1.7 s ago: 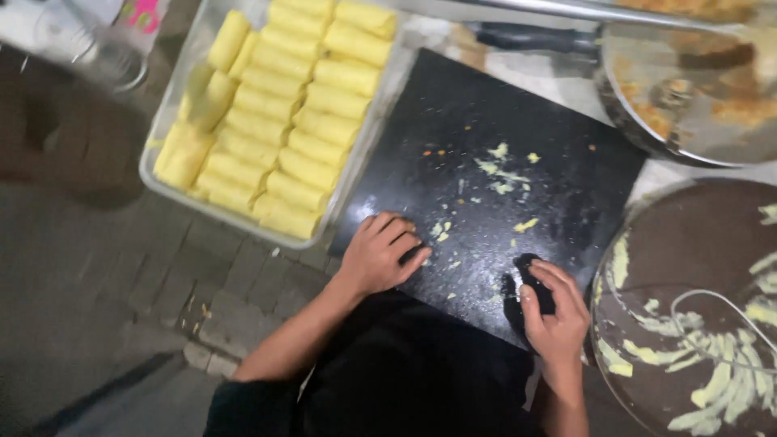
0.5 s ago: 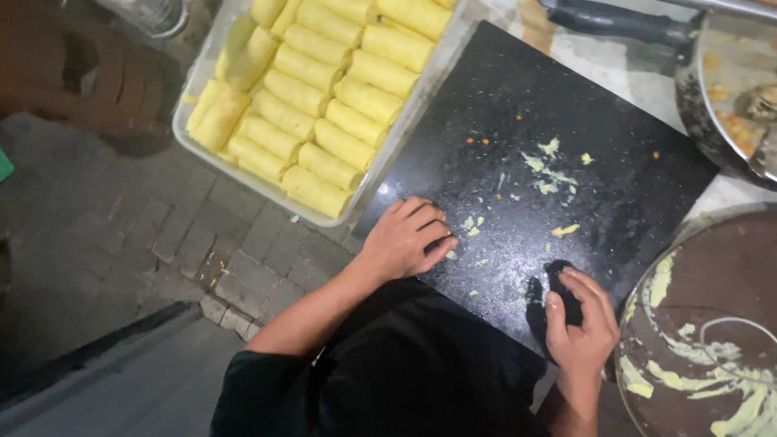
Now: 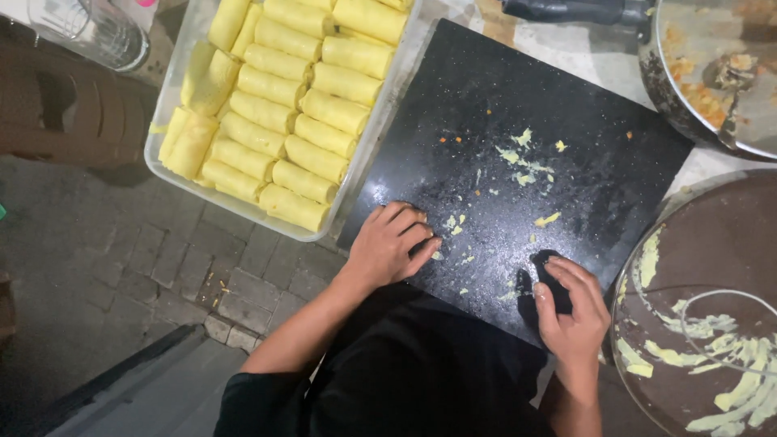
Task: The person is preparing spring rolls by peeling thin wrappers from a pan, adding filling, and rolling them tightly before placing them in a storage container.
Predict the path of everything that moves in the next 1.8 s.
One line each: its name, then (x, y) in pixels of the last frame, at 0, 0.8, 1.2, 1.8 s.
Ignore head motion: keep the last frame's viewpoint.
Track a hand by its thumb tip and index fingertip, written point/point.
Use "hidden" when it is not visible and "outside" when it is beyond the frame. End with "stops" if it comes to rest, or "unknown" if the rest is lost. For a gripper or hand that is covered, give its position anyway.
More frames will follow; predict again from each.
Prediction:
left hand: (440, 241)/(423, 237) (443, 242)/(436, 237) (449, 239)/(440, 236) (446, 240)/(433, 232)
right hand: (541, 282)/(547, 267) (547, 278)/(553, 263) (551, 284)/(556, 266) (612, 304)/(624, 287)

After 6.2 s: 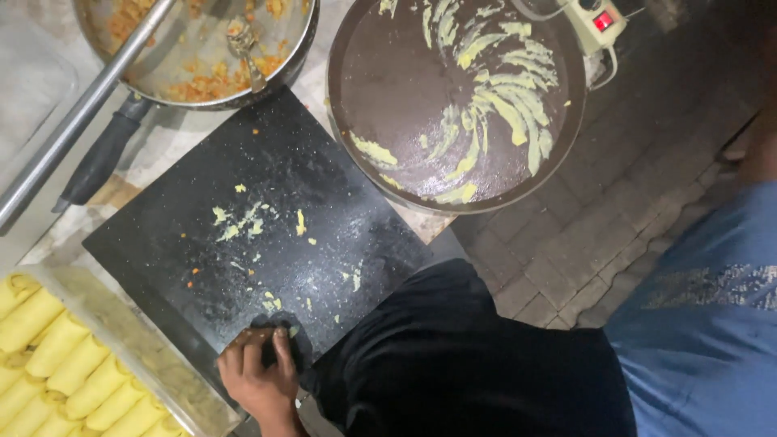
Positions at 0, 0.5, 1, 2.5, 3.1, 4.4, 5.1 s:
left hand: (277, 330)/(266, 333) (276, 329)/(265, 334) (276, 331)/(267, 335) (258, 325)/(246, 327) (249, 327)/(242, 325) (207, 336)/(208, 339) (251, 328)/(245, 322)

